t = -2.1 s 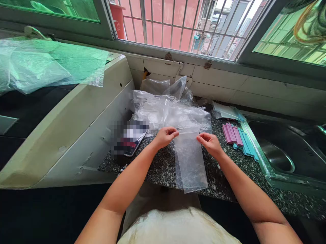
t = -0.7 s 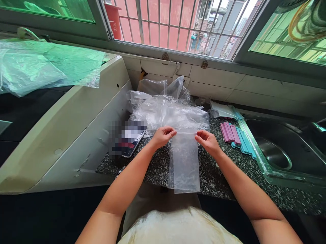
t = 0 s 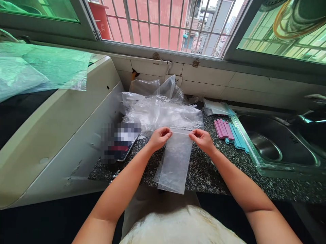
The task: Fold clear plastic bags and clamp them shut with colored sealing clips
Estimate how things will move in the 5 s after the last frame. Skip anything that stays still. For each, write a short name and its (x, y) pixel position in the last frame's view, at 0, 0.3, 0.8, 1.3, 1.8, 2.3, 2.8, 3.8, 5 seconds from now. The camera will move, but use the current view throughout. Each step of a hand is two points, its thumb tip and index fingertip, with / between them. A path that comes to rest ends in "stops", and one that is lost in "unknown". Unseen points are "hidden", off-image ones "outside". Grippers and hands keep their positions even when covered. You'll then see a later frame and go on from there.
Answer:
folded clear plastic bag: (175, 161) (174, 161) (172, 159) (172, 156) (172, 156) (172, 155) (171, 158) (170, 160) (168, 161)
teal sealing clip: hidden hidden hidden hidden (235, 133) (213, 120) (180, 132) (178, 135) (178, 139)
left hand: (174, 133)/(171, 135) (174, 133)/(171, 135) (175, 135)/(172, 139) (172, 132)/(170, 136) (172, 132)/(170, 135) (172, 132)/(170, 136) (171, 133)/(170, 137) (173, 135)/(172, 135) (170, 126)/(167, 138)
right hand: (188, 134)/(191, 137) (188, 135)/(190, 138) (189, 133)/(190, 135) (238, 137)/(240, 136) (237, 140)/(238, 141) (219, 129)/(220, 130) (188, 138)/(189, 138) (186, 140)/(185, 140) (183, 144)/(186, 145)

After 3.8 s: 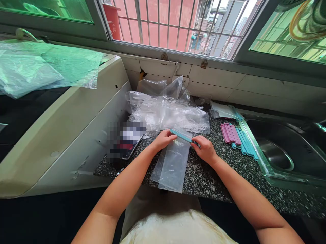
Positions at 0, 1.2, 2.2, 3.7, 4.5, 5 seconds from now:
left hand: (178, 136)/(177, 136) (176, 127)/(172, 139) (176, 127)/(174, 139) (175, 127)/(175, 136) (176, 129)/(174, 136) (176, 130)/(173, 135)
right hand: (191, 142)/(190, 142) (188, 146)/(191, 147) (188, 148)/(193, 150) (190, 148)/(193, 149) (193, 145)/(194, 144) (196, 142)/(197, 142)

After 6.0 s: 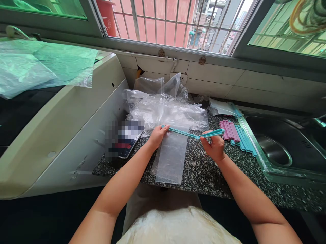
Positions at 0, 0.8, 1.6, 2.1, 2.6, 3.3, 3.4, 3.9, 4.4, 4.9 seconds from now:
teal sealing clip: (196, 136) (198, 133) (197, 132) (198, 133) (197, 137) (198, 136) (199, 135) (207, 131) (199, 136) (198, 137)
left hand: (171, 125)/(167, 131) (168, 124)/(166, 128) (167, 123)/(165, 128) (169, 123)/(167, 129) (170, 124)/(167, 130) (173, 130)/(169, 131) (174, 130)/(170, 131) (175, 132)/(172, 133) (177, 132)/(173, 134) (177, 132)/(174, 134)
right hand: (202, 137)/(202, 136) (206, 133)/(205, 132) (205, 133)/(204, 131) (201, 134)/(201, 132) (195, 138)/(195, 136) (196, 138)/(196, 137) (198, 137)/(198, 136) (205, 132)/(205, 130) (198, 138)/(198, 136) (197, 139)/(197, 138)

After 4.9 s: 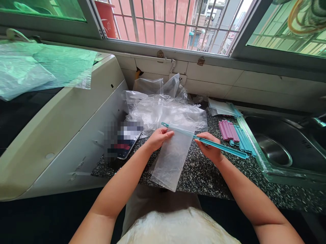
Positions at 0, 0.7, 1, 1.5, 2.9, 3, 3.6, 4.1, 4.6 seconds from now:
teal sealing clip: (197, 138) (196, 138) (196, 138) (195, 138) (185, 135) (184, 134) (182, 133) stops

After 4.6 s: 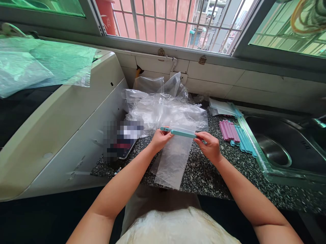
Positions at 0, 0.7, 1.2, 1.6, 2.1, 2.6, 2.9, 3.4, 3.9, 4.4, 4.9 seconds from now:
folded clear plastic bag: (174, 156) (175, 157) (176, 157) (175, 157) (176, 157) (177, 157) (173, 157) (169, 164) stops
teal sealing clip: (180, 133) (180, 133) (181, 134) (181, 134) (182, 134) (182, 132) (181, 133) (184, 142) stops
left hand: (178, 134)/(173, 133) (179, 133)/(173, 136) (180, 136)/(174, 138) (180, 136)/(176, 137) (181, 137)/(174, 138) (178, 134)/(173, 134) (176, 130)/(172, 131) (180, 136)/(176, 137) (181, 139)/(177, 140) stops
right hand: (195, 138)/(193, 135) (194, 138)/(192, 135) (192, 138)/(193, 136) (192, 139)/(194, 137) (192, 139)/(194, 136) (193, 138)/(195, 136) (191, 140)/(194, 138) (188, 146)/(187, 139) (184, 148)/(189, 149) stops

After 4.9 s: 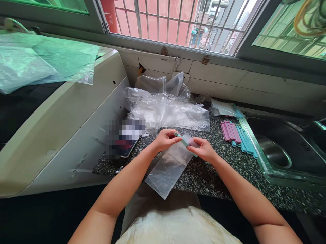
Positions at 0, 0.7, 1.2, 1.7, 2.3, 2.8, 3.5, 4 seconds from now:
folded clear plastic bag: (170, 165) (174, 164) (177, 161) (182, 141) (184, 142) (190, 135) (194, 131) (197, 128)
teal sealing clip: (186, 144) (186, 140) (187, 137) (186, 122) (188, 122) (195, 114) (200, 112) (206, 108)
right hand: (186, 147)/(192, 149) (188, 145)/(194, 147) (189, 141)/(194, 143) (191, 125)/(200, 128) (194, 124)/(198, 127) (200, 118)/(206, 122) (204, 115)/(208, 119) (210, 112)/(215, 117)

